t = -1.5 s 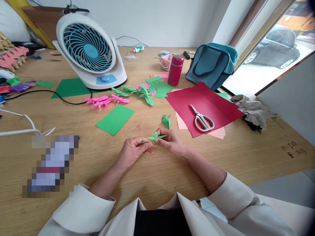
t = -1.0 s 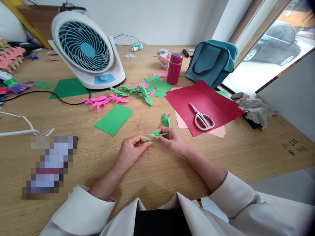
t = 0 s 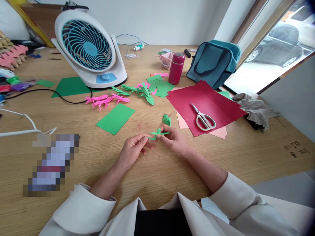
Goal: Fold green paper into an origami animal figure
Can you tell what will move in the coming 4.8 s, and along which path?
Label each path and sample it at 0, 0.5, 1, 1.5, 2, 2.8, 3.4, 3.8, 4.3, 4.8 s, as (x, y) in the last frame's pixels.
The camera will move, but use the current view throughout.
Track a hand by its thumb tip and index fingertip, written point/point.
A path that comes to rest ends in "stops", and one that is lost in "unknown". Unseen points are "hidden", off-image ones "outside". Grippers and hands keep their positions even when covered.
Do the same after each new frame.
green origami figure with thin legs: (158, 134) (154, 139) (148, 140) (148, 141) (147, 140) (148, 146) (148, 145) (147, 145) (145, 140) (147, 139)
left hand: (150, 137)/(154, 139) (155, 142)/(153, 136) (148, 137)/(144, 138) (148, 136)/(144, 139) (152, 139)/(147, 141) (153, 140)/(149, 145) (154, 141)/(150, 146) (153, 139)/(149, 145) (150, 140)/(150, 141) (144, 139)/(149, 138)
right hand: (155, 137)/(159, 135) (153, 143)/(155, 142) (152, 138)/(152, 141) (150, 141)/(154, 142) (149, 141)/(154, 144) (151, 139)/(153, 140) (152, 139)/(152, 139) (151, 140)/(152, 139) (152, 139)/(154, 139) (154, 135)/(154, 142)

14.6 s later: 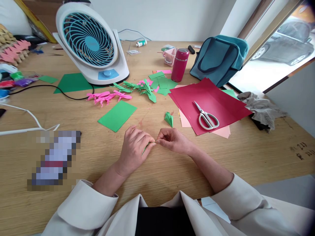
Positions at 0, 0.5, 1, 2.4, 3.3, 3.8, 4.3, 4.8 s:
green origami figure with thin legs: (147, 146) (150, 144) (144, 144) (140, 140) (149, 136) (150, 137) (150, 135) (152, 136)
left hand: (154, 142)/(153, 144) (154, 142)/(152, 144) (151, 140)/(151, 142) (148, 136)/(147, 141) (148, 136)/(147, 137) (150, 138)/(149, 139) (148, 136)/(146, 134) (151, 137)/(149, 141)
right hand: (156, 142)/(160, 144) (156, 142)/(159, 144) (158, 137)/(158, 139) (152, 143)/(151, 136) (150, 139)/(153, 136) (153, 136)/(158, 137) (149, 142)/(153, 138) (150, 141)/(155, 140)

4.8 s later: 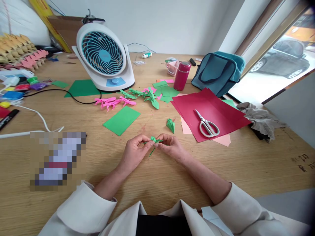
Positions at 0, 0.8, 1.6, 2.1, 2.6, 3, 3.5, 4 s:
green origami figure with thin legs: (155, 141) (153, 147) (152, 140) (152, 141) (152, 141) (150, 138) (153, 141) (153, 143)
left hand: (154, 142)/(151, 145) (146, 146)/(160, 144) (151, 141)/(152, 141) (154, 143)/(154, 139) (153, 142)/(153, 142) (153, 141)/(152, 138) (157, 144)/(154, 142) (156, 143)/(154, 142)
right hand: (153, 145)/(157, 144) (155, 149)/(155, 140) (161, 137)/(160, 134) (156, 144)/(157, 146) (155, 144)/(156, 147) (156, 140)/(157, 138) stops

